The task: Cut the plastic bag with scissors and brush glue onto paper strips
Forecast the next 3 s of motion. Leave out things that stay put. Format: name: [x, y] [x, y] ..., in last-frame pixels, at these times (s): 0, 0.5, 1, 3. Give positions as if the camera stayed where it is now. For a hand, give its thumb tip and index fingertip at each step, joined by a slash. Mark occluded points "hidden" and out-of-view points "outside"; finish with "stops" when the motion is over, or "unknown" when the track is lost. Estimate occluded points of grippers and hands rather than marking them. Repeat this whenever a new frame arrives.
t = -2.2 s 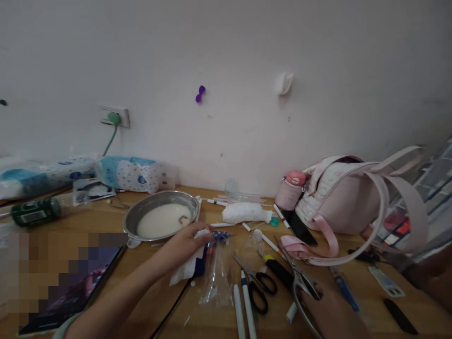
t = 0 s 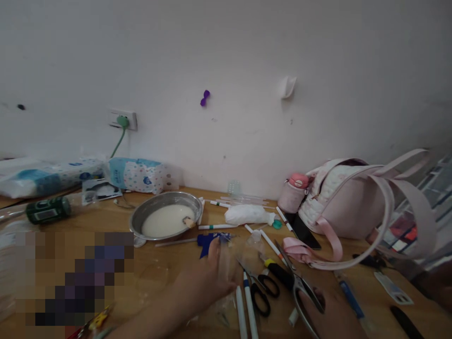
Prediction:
clear plastic piece: [227, 281] [247, 271] [247, 264] [253, 255]
white tissue: hidden [217, 288] [220, 304] hidden
left hand: [234, 284]/[217, 239] [228, 277]/[242, 254] [246, 277]/[257, 271] [115, 194]/[103, 189]
right hand: [303, 289]/[305, 295] [263, 283]/[253, 279] [247, 286]/[256, 265] [263, 266]/[266, 269]

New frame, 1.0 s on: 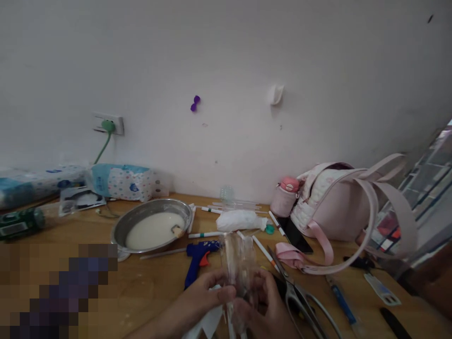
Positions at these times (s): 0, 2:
clear plastic piece: [239, 273] [246, 263]
left hand: [236, 288]/[248, 280] [94, 204]/[80, 198]
right hand: [237, 298]/[248, 273] [255, 274]/[258, 277]

